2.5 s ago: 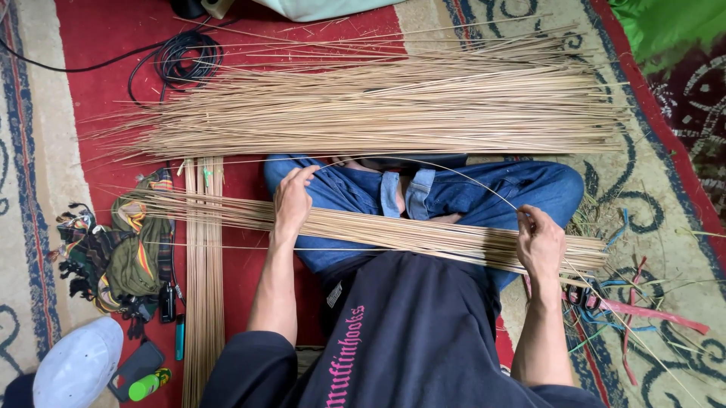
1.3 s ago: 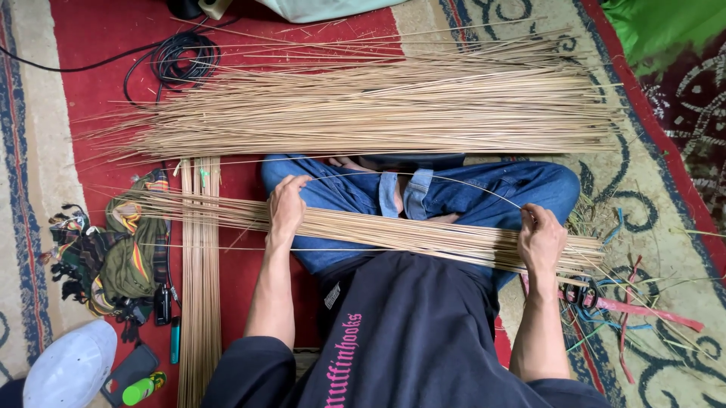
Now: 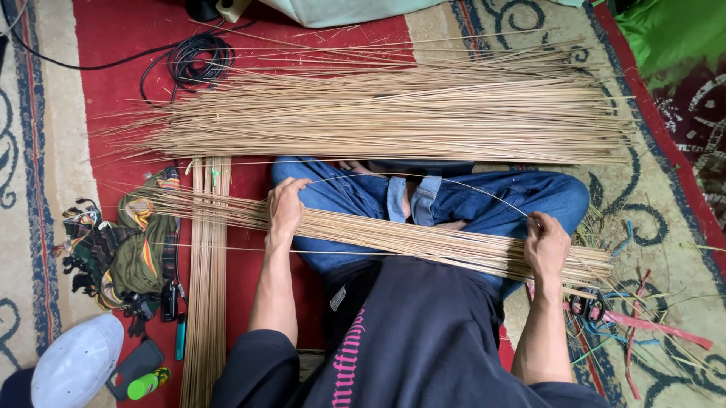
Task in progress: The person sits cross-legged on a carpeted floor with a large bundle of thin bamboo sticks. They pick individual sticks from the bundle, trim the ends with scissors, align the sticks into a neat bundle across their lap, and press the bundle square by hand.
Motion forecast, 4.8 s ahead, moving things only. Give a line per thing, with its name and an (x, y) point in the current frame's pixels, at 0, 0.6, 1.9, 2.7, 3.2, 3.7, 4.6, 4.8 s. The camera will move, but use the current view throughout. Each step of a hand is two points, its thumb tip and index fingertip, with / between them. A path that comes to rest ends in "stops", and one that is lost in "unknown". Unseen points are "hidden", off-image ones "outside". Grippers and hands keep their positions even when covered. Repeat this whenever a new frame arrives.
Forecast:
thin bamboo stick: (450, 181) (441, 176) (438, 212) (404, 223) hidden hidden hidden hidden
thin bamboo stick: hidden hidden hidden hidden hidden (402, 173) (404, 180) (409, 187)
left hand: (292, 198)/(309, 183) (309, 192)/(311, 180) (354, 204)/(360, 202) (391, 229)/(395, 228) (378, 206)/(377, 201) (357, 178)/(355, 174) (354, 187)/(354, 184) (356, 188)/(357, 187)
right hand: (529, 222)/(529, 218) (523, 225)/(521, 220) (468, 222)/(467, 219) (435, 234)/(436, 231) (447, 215)/(451, 214) (435, 179)/(436, 172) (432, 180)/(435, 179) (431, 187)/(435, 187)

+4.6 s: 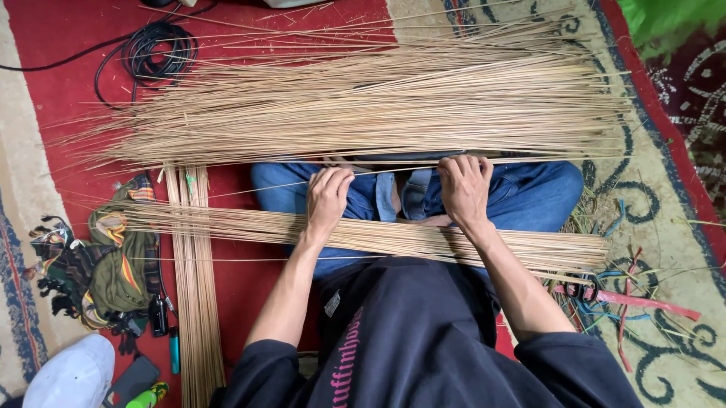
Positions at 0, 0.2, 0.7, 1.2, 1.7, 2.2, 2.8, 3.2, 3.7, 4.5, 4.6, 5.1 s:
thin bamboo stick: (406, 169) (412, 177) (420, 191) (454, 169) (455, 165) (457, 164) (454, 164) (455, 165) (456, 169) (450, 191) stops
left hand: (353, 177)/(353, 174) (356, 180)/(357, 178) (370, 182)/(374, 180) (339, 177)/(358, 165) (329, 181)/(345, 166) (320, 186)/(333, 176) (320, 187)/(332, 173) (321, 194)/(334, 174) (317, 192)/(333, 174) (330, 189)/(338, 182) (328, 190)/(340, 184) (322, 191)/(337, 180)
right hand: (437, 167)/(439, 167) (436, 176)/(441, 176) (454, 208)/(458, 201) (511, 194)/(505, 190) (522, 199)/(518, 198) (525, 203)/(520, 202) (521, 205)/(515, 204) (522, 206)/(516, 205) (519, 209)/(516, 208) (500, 213)/(497, 210) (498, 211)/(494, 210) (495, 211)/(492, 208)

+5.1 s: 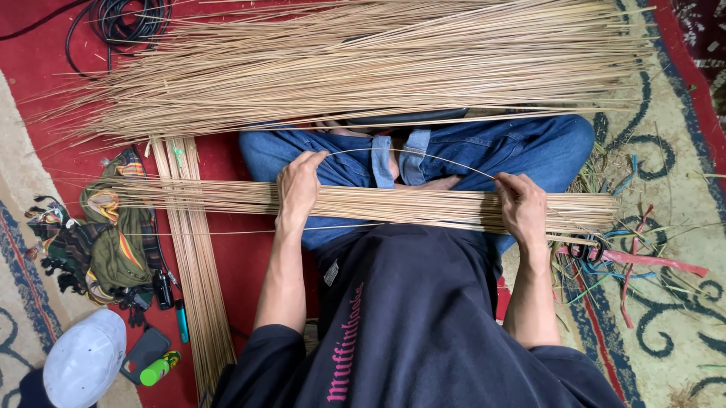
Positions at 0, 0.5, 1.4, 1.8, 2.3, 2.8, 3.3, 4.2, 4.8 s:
thin bamboo stick: (445, 160) (442, 162) (429, 175) (419, 178) (416, 173) (403, 178) (402, 176) (399, 183) (384, 173)
left hand: (313, 166)/(329, 153) (320, 164)/(328, 154) (356, 169)/(368, 162) (383, 180)/(396, 174) (355, 173)/(370, 166) (379, 183)/(391, 177) (375, 180)/(379, 174) (392, 187)/(389, 181) (371, 175)/(370, 174)
right hand: (496, 183)/(493, 180) (493, 182)/(490, 179) (444, 181)/(435, 178) (439, 184)/(430, 182) (437, 179)/(429, 175) (420, 184)/(409, 180) (433, 182)/(422, 178) (426, 188)/(422, 184) (428, 180)/(428, 176)

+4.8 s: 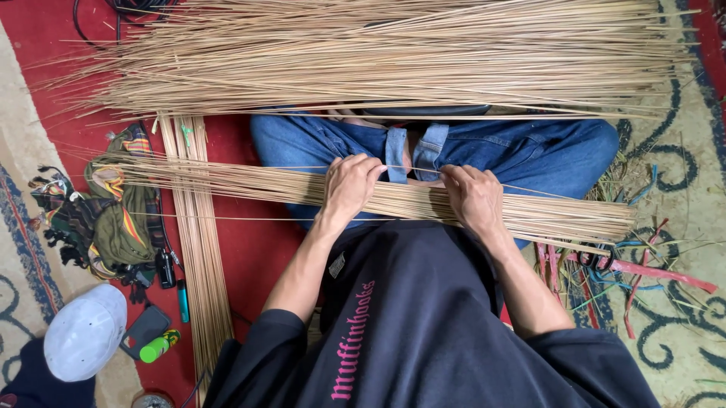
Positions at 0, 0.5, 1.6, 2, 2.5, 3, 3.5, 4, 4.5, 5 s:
thin bamboo stick: (397, 167) (386, 170) (363, 175) (361, 176) (360, 176) (355, 176) (354, 179) (352, 178) (348, 177) hidden
left hand: (384, 168)/(382, 166) (404, 171)/(399, 171) (404, 181)/(404, 181) (400, 181)/(400, 181) (401, 183)/(401, 182) (400, 184)/(399, 183) (405, 190)/(406, 188) (404, 183)/(404, 184) stops
right hand: (442, 176)/(442, 172) (426, 175)/(430, 173) (442, 184)/(447, 182) (445, 184)/(449, 182) (444, 187)/(449, 185) (448, 187)/(451, 184) (439, 191)/(441, 188) (445, 188)/(450, 185) (446, 190)/(448, 185) (441, 192)/(444, 188)

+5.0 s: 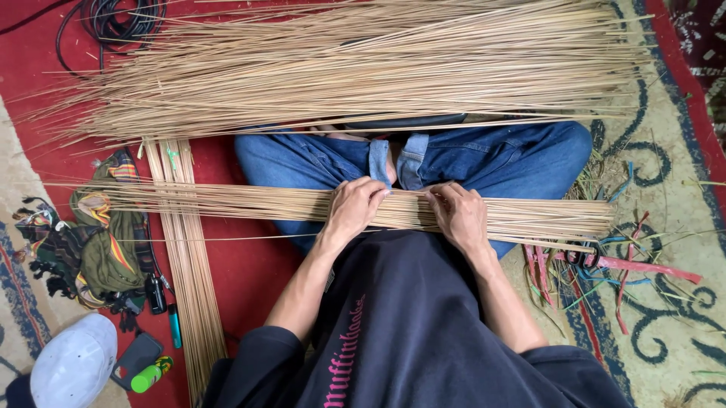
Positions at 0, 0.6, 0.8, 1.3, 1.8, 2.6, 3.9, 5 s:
left hand: (386, 193)/(387, 190) (424, 217)/(417, 200) (424, 217)/(418, 202) (419, 217)/(416, 205) (398, 202)/(404, 199) (390, 201)/(395, 198) (406, 207)/(412, 204) (386, 196)/(392, 193)
right hand: (426, 196)/(429, 193) (417, 206)/(418, 200) (416, 208)/(416, 200) (412, 210)/(416, 200) (430, 206)/(434, 200) (448, 205)/(452, 201) (424, 209)/(437, 208) (458, 207)/(463, 205)

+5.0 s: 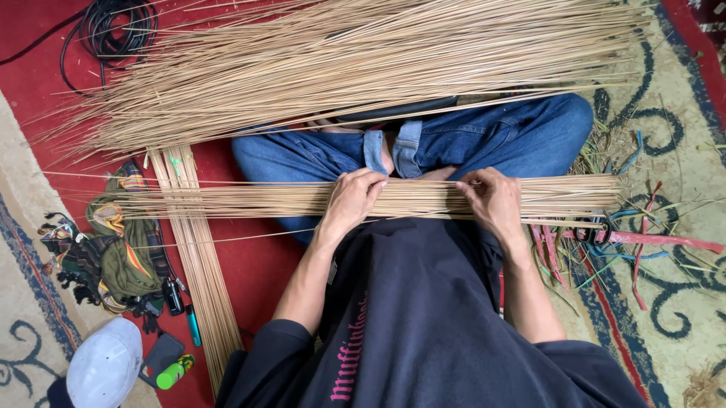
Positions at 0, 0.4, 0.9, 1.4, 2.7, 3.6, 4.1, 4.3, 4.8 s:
left hand: (384, 184)/(389, 180) (374, 176)/(378, 174) (382, 184)/(379, 178) (383, 223)/(389, 183) (365, 192)/(364, 171) (339, 147)/(341, 145) (333, 140)/(339, 140) (335, 130)/(335, 127) (335, 115)/(340, 115)
right hand: (457, 188)/(463, 185) (475, 180)/(482, 178) (475, 181)/(484, 178) (490, 195)/(494, 182) (452, 186)/(462, 167) (445, 133)/(447, 131) (454, 118)/(456, 120) (451, 106)/(453, 108) (450, 104)/(450, 104)

